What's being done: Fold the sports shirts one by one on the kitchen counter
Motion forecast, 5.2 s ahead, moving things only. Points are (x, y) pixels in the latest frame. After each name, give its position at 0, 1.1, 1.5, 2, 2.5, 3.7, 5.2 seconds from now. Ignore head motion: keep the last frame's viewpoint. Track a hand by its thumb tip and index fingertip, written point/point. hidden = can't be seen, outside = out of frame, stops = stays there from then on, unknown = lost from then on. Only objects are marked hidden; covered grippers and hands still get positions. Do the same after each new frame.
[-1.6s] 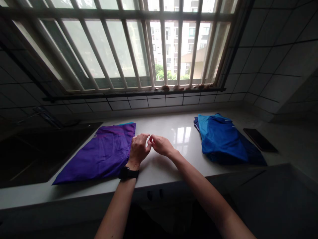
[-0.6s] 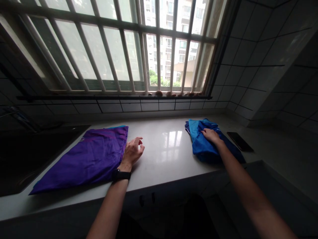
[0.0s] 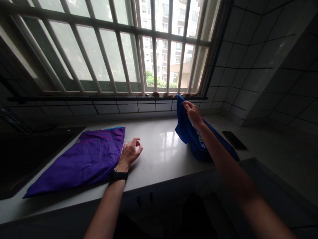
blue gradient Yantai Marathon sports shirt: (190, 129) (156, 151) (156, 153) (158, 148) (154, 146) (158, 147) (161, 141)
left hand: (140, 146)/(141, 142) (138, 143)/(138, 149) (141, 145)/(142, 150) (140, 149)/(139, 150) (124, 147)/(128, 146) (148, 133)/(144, 132) (135, 130)/(130, 134)

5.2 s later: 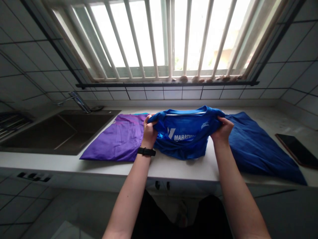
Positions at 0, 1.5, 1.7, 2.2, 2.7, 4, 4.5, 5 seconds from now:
blue gradient Yantai Marathon sports shirt: (184, 134) (180, 137) (180, 138) (181, 137) (180, 137) (174, 142) (173, 105) (178, 122)
left hand: (158, 117)/(153, 120) (157, 117)/(156, 114) (158, 116)/(157, 118) (158, 113)/(156, 116) (157, 113)/(154, 116) (152, 133)/(148, 128) (117, 85)/(117, 83) (136, 107)/(133, 105)
right hand: (217, 116)/(219, 114) (203, 113)/(204, 116) (205, 112)/(205, 117) (208, 109)/(206, 110) (204, 112)/(204, 115) (185, 135)/(183, 120) (247, 70)/(235, 66) (231, 89)/(226, 89)

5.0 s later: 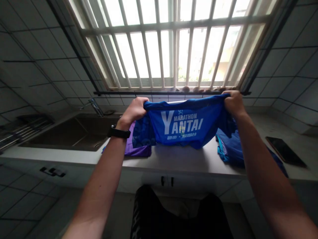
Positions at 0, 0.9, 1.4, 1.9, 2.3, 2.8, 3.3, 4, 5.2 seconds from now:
blue gradient Yantai Marathon sports shirt: (182, 124) (178, 140) (178, 141) (178, 140) (179, 140) (179, 137) (180, 139) (180, 139) (180, 135)
left hand: (150, 112)/(148, 110) (162, 134)/(165, 127) (166, 135)/(165, 131) (160, 135)/(162, 132) (166, 135)/(165, 132) (159, 122)/(159, 123) (161, 123)/(166, 124) (164, 127)/(165, 128) (170, 130)/(169, 129)
right hand: (224, 99)/(220, 99) (192, 136)/(188, 129) (194, 137)/(193, 136) (196, 129)/(195, 129) (200, 133)/(193, 127) (197, 125)/(196, 126) (198, 129)/(193, 131) (193, 127)/(189, 128) (189, 132)/(190, 133)

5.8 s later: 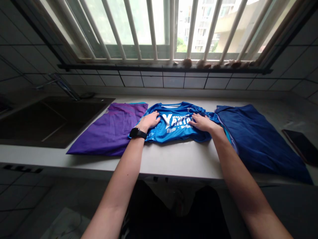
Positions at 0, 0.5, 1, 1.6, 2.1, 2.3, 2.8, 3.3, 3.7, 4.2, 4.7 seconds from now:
blue gradient Yantai Marathon sports shirt: (175, 124) (175, 121) (175, 120) (178, 120) (178, 119) (181, 117) (176, 134) (178, 134) (184, 139) (184, 138) (182, 142)
left hand: (159, 117)/(159, 115) (165, 140)/(161, 134) (160, 120)/(164, 119) (166, 124)/(169, 124) (169, 126)/(169, 125) (168, 114)/(165, 112) (168, 142)/(171, 134) (169, 147)/(169, 143) (172, 144)/(174, 142) (174, 153)/(173, 147) (169, 120)/(166, 120)
right hand: (188, 121)/(189, 116) (187, 138)/(181, 131) (191, 127)/(185, 124) (199, 117)/(195, 116) (194, 119)/(189, 117) (195, 109)/(197, 109) (191, 125)/(195, 126) (199, 126)/(202, 126) (196, 118)/(202, 127) (200, 119)/(203, 121) (202, 116)/(202, 117)

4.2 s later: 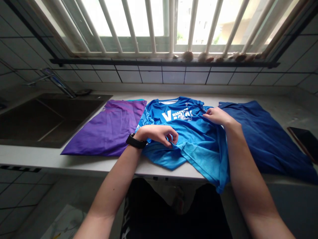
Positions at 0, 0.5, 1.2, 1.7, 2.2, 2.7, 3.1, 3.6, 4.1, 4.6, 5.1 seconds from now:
blue gradient Yantai Marathon sports shirt: (185, 136) (182, 140) (181, 139) (180, 138) (178, 137) (178, 137) (178, 136) (177, 134) (177, 135) (177, 135) (176, 131)
left hand: (174, 153)/(173, 147) (168, 118)/(166, 117) (148, 113)/(147, 107) (144, 111)/(143, 102) (133, 105)/(134, 100) (148, 116)/(147, 114) (141, 113)/(146, 111) (136, 106)/(138, 103) (158, 121)/(159, 117) (161, 123)/(162, 119) (154, 132)/(157, 127)
right hand: (201, 116)/(204, 118) (204, 114)/(203, 114) (200, 117)/(201, 113) (191, 121)/(190, 116) (192, 121)/(191, 115) unknown

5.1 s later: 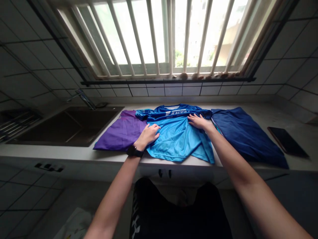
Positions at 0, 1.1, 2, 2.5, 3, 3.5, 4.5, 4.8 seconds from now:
blue gradient Yantai Marathon sports shirt: (176, 133) (179, 139) stops
left hand: (159, 134)/(161, 130) (138, 153)/(141, 154) (154, 136)/(156, 136) (164, 128)/(165, 123) (162, 126)/(162, 128) (164, 125)/(163, 124) (165, 126)/(165, 124) (167, 128)/(168, 126)
right hand: (188, 123)/(186, 118) (207, 160)/(209, 164) (194, 135)/(192, 128) (191, 123)/(190, 123) (194, 119)/(193, 118) (206, 118)/(204, 115) (210, 113)/(215, 106) (212, 108)/(208, 113)

